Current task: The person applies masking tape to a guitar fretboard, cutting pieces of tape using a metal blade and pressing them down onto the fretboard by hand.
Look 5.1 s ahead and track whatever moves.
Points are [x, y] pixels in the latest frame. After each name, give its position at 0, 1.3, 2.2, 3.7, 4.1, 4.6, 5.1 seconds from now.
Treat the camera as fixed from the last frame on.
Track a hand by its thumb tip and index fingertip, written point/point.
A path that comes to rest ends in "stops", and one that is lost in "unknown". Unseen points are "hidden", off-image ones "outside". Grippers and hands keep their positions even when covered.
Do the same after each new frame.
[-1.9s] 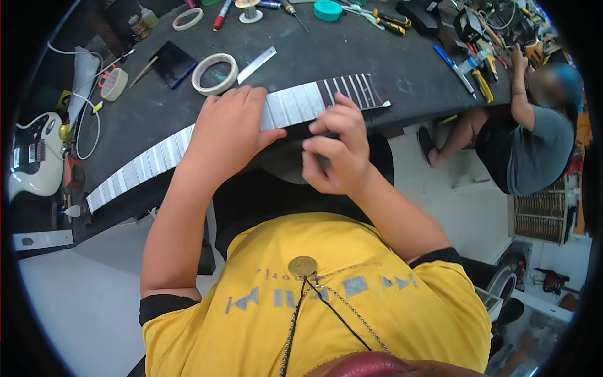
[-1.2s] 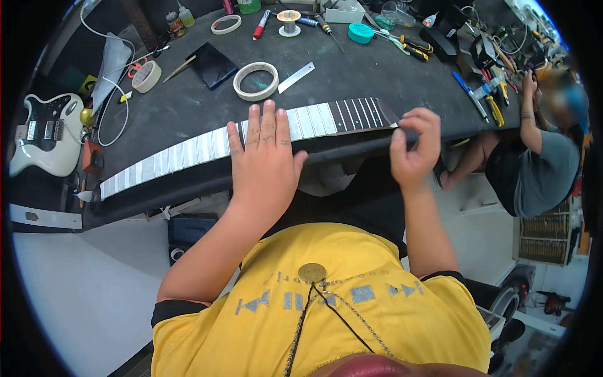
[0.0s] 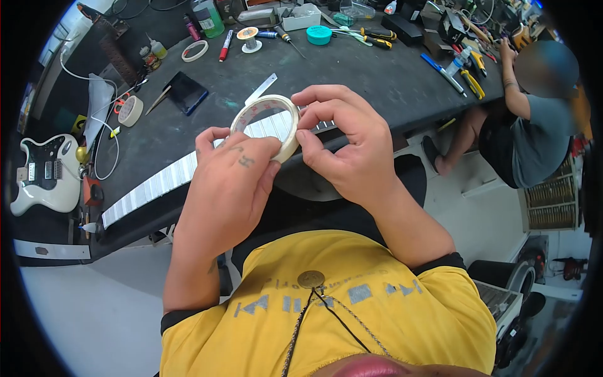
roll of masking tape: [265, 128] [245, 125] [214, 102] [215, 107] stops
piece of masking tape: hidden [284, 141] [320, 133] [299, 118] stops
left hand: [269, 164]/[274, 151] [248, 155]/[251, 141] [214, 111]/[212, 102] [287, 104]/[288, 104] stops
right hand: [303, 135]/[308, 124] [315, 130]/[316, 103] [331, 113]/[322, 115] [315, 140]/[308, 132] [313, 138]/[308, 132] [312, 137]/[308, 134] [309, 141]/[300, 124]

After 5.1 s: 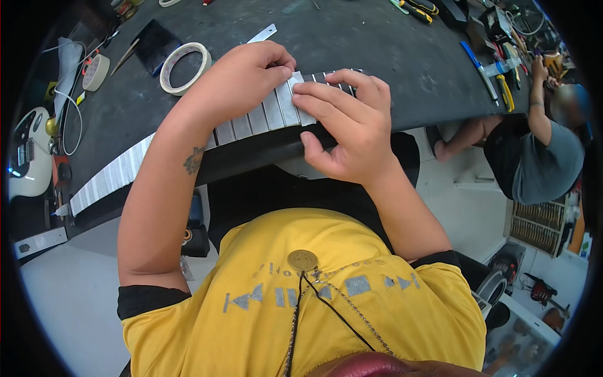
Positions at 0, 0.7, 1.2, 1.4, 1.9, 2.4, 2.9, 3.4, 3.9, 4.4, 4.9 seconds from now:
left hand: [284, 70]/[284, 69] [267, 105]/[294, 95] [266, 115]/[297, 107] [269, 120]/[298, 114] [287, 146]/[303, 119] [290, 115]/[293, 83] [289, 109]/[291, 74] [281, 109]/[286, 79] [283, 151]/[303, 121] [242, 48]/[229, 47] [247, 47]/[234, 44]
right hand: [310, 132]/[301, 108] [313, 127]/[310, 121] [318, 137]/[317, 127] [339, 138]/[349, 110] [333, 137]/[344, 110] [334, 138]/[343, 112] [332, 136]/[342, 112] stops

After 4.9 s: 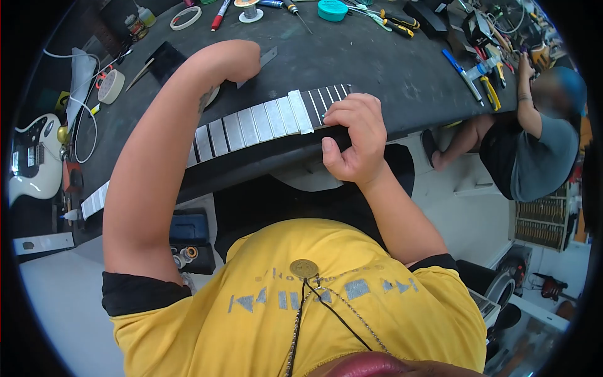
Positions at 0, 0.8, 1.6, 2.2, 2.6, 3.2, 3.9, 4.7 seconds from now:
flat metal blade: [257, 66] [278, 108] [295, 132] [264, 103] [244, 74] stops
thin sliver of masking tape: hidden hidden hidden hidden hidden [307, 125] [303, 79] [325, 93]
left hand: [252, 69]/[240, 67] [277, 107]/[275, 104] [291, 129]/[282, 121] [258, 94]/[255, 89] [294, 127]/[290, 113] [300, 133]/[290, 114] [266, 116]/[272, 96] [290, 102]/[284, 89]
right hand: [326, 140]/[331, 122] [326, 135]/[330, 117] [328, 134]/[333, 118] [336, 129]/[337, 114] [334, 129]/[336, 115] [321, 134]/[317, 128] [298, 62]/[305, 61] [340, 89]/[342, 81]

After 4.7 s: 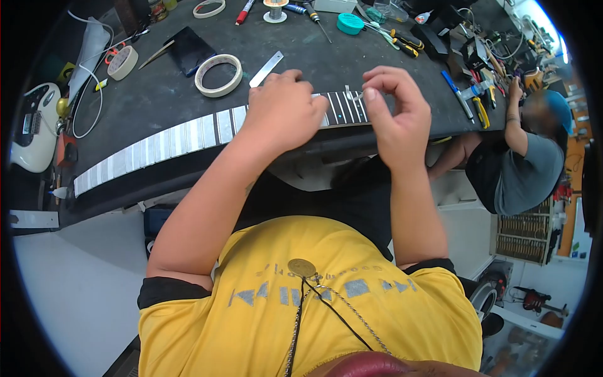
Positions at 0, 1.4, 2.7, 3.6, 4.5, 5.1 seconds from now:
thin sliver of masking tape: [352, 94] [250, 126] stops
left hand: [312, 100]/[305, 88] [241, 106]/[242, 106] [241, 98]/[244, 97] stops
right hand: [366, 93]/[367, 86] [263, 139]/[260, 132] [259, 145]/[256, 141] [260, 148]/[255, 141] [260, 146]/[250, 138] [262, 150]/[257, 141]

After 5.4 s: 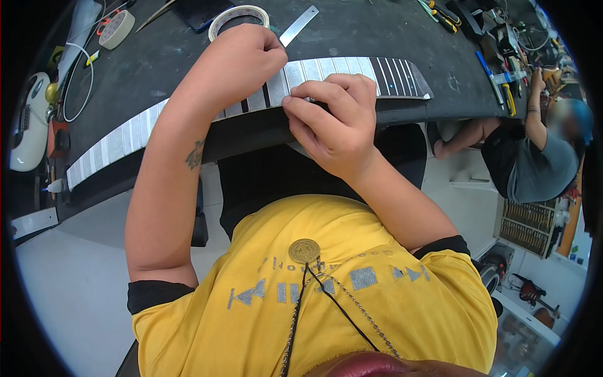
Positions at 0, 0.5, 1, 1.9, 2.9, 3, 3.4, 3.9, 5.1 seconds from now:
roll of masking tape: [238, 26] [238, 26] [238, 26] [238, 26] [238, 26] [238, 26] [238, 26] [282, 33] [323, 91]
left hand: [274, 56]/[274, 56] [275, 58]/[275, 57] [266, 47]/[267, 37] [269, 74]/[264, 78] [272, 104]/[272, 60] [273, 102]/[273, 60] [283, 101]/[289, 54] [272, 69]/[269, 60] [336, 148]/[332, 127]
right hand: [296, 114]/[290, 103] [296, 117]/[292, 108] [294, 114]/[293, 109] [294, 115]/[292, 110] [314, 124]/[321, 123] [313, 124]/[320, 123] [313, 126]/[319, 124] [362, 77]/[374, 59] [378, 122]/[389, 112]

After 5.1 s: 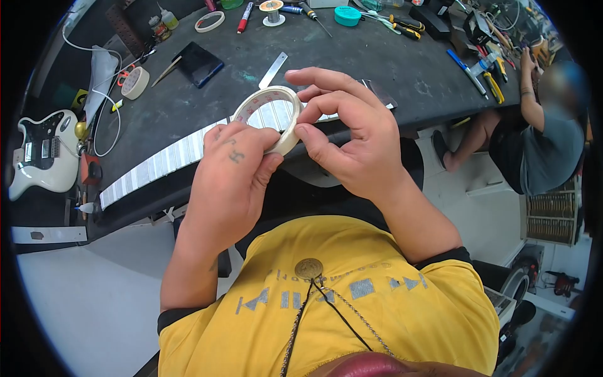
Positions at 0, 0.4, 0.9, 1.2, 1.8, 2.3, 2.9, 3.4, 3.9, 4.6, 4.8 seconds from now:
roll of masking tape: [268, 121] [278, 124] [279, 127] [237, 122] [247, 107] [265, 128] [228, 91] stops
piece of masking tape: hidden hidden hidden [286, 135] [287, 124] [288, 160] [369, 110] [337, 98] stops
left hand: [278, 157]/[273, 143] [285, 158]/[282, 146] [273, 155]/[274, 144] [249, 140]/[246, 135] [259, 135]/[263, 118] [249, 123]/[262, 121] [358, 83]/[352, 89] [328, 74]/[323, 82] [324, 80]/[321, 82] stops
right hand: [303, 133]/[307, 123] [306, 124]/[312, 116] [311, 127]/[317, 119] [312, 137]/[319, 128] [276, 130]/[279, 107] [278, 155]/[285, 149] [408, 84]/[369, 86] [352, 118]/[349, 107] [354, 120]/[351, 113] stops

